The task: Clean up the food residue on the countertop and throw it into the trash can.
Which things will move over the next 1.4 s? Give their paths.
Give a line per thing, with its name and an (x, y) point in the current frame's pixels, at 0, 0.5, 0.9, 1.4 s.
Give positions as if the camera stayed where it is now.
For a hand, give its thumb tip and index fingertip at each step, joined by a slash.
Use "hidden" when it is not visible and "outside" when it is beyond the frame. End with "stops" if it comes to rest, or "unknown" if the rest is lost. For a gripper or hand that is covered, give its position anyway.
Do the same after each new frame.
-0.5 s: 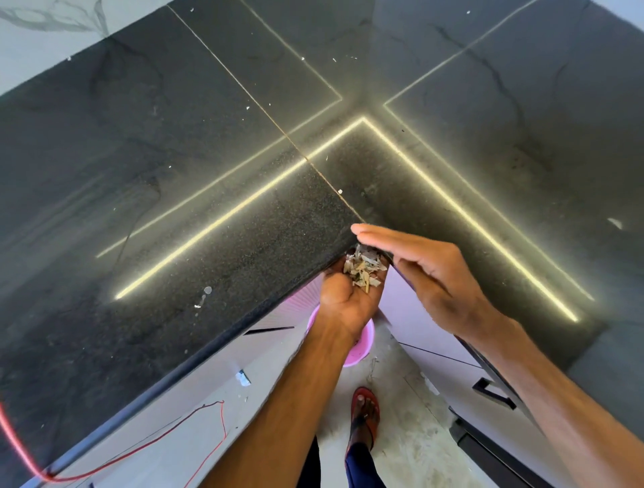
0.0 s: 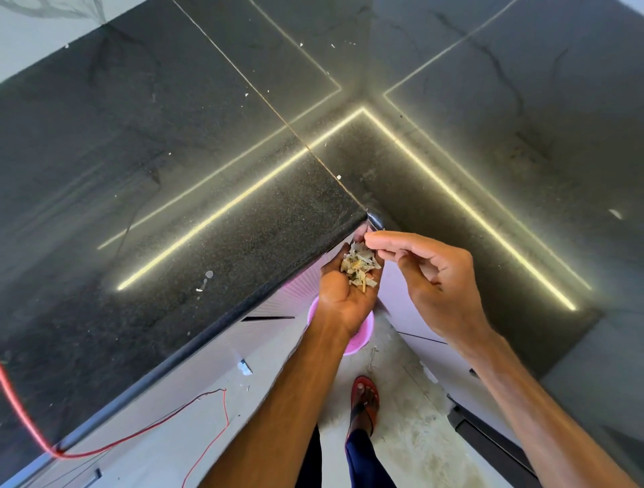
handful of food scraps: (360, 267) (335, 333) (338, 320) (340, 316)
left hand: (356, 248)/(373, 236) (330, 315)/(340, 309) (335, 319)/(345, 317) (326, 316)/(320, 326)
right hand: (406, 252)/(379, 236) (377, 339)/(370, 325) (348, 324)/(344, 320) (353, 326)/(351, 319)

